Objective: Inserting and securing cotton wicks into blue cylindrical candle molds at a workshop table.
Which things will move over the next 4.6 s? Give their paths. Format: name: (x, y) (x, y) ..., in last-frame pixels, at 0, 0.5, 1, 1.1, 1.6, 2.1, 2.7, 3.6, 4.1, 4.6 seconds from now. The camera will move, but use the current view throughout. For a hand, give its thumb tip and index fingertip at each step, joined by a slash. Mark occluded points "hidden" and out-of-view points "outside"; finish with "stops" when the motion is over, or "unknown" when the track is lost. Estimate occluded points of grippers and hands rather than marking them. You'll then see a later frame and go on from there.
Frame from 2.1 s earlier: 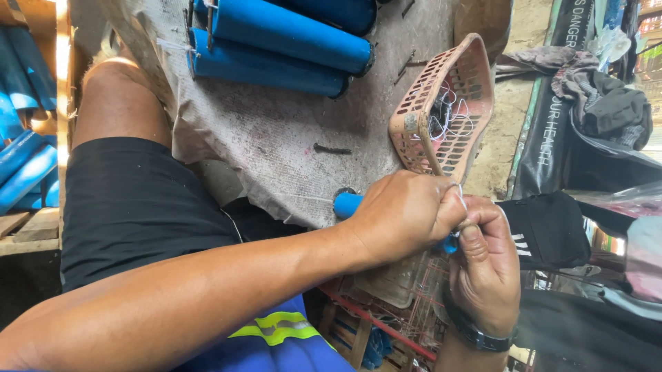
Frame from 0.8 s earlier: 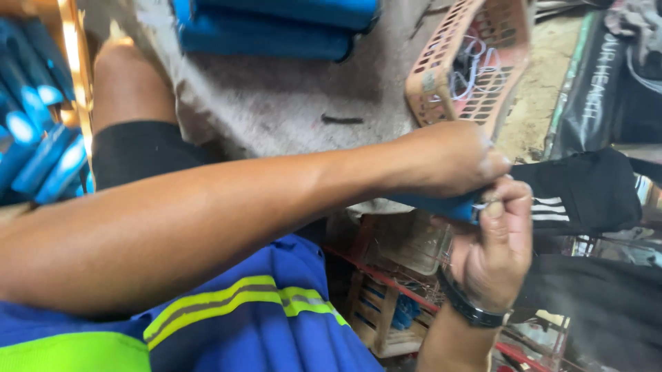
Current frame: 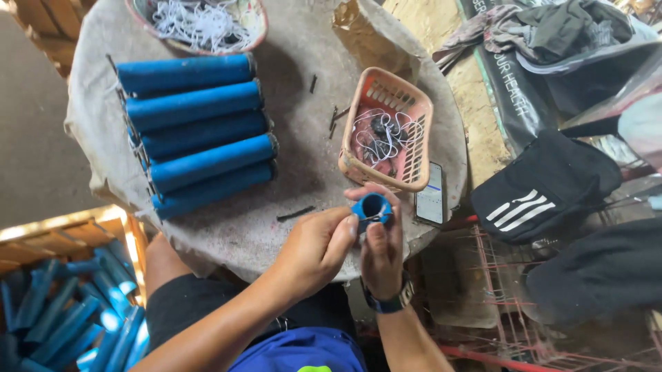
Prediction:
blue cylindrical candle mold: (370, 211) (362, 224) (357, 219) (347, 222) (309, 243) (309, 240) (315, 239) (347, 221) (343, 228) (316, 216)
thin metal wick pin: hidden (359, 220) (374, 179) hidden hidden hidden hidden (352, 230) (369, 219) hidden
white cotton wick: (376, 217) (370, 216) (391, 192) (383, 198) hidden hidden hidden (348, 243) (367, 225) hidden
left hand: (351, 219)/(354, 242) (344, 216)/(341, 237) (347, 254)/(341, 209) (328, 256)/(330, 214) (299, 266)/(298, 232) (297, 263)/(301, 232) (304, 261)/(306, 226) (348, 259)/(333, 265) (342, 261)/(324, 223) (299, 250)/(296, 206)
right hand: (382, 223)/(377, 184) (359, 226)/(349, 198) (376, 201)/(380, 176) (372, 207)/(370, 182) (343, 223)/(339, 218) (340, 224)/(337, 222) (349, 221)/(349, 220) (337, 239)/(345, 204) (340, 240)/(360, 209) (361, 209)/(355, 200)

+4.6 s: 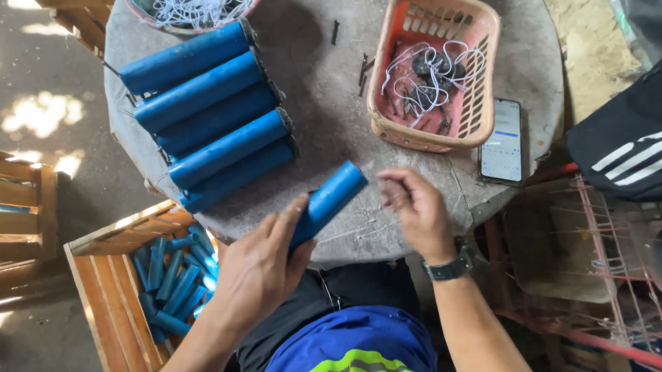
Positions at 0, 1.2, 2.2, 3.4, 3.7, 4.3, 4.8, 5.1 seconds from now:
blue cylindrical candle mold: (326, 204) (330, 218) (352, 224) (315, 231) (333, 225) (351, 235) (344, 240) (341, 243)
thin metal wick pin: hidden hidden (372, 196) hidden hidden (362, 243) (357, 251) (353, 257)
white cotton wick: hidden hidden (383, 204) hidden hidden (359, 246) (352, 261) (350, 266)
left hand: (311, 244)/(301, 195) (311, 250)/(314, 206) (318, 235)/(317, 203) (296, 269)/(290, 224) (305, 271)/(304, 227) (354, 275)/(326, 285) (338, 275)/(323, 298) (340, 288)/(325, 290)
right hand: (385, 188)/(378, 176) (372, 191)/(371, 191) (366, 240)/(374, 193) (386, 202)/(384, 183) (379, 229)/(373, 189) (351, 267)/(358, 213) (332, 269)/(347, 218) (329, 277)/(344, 224)

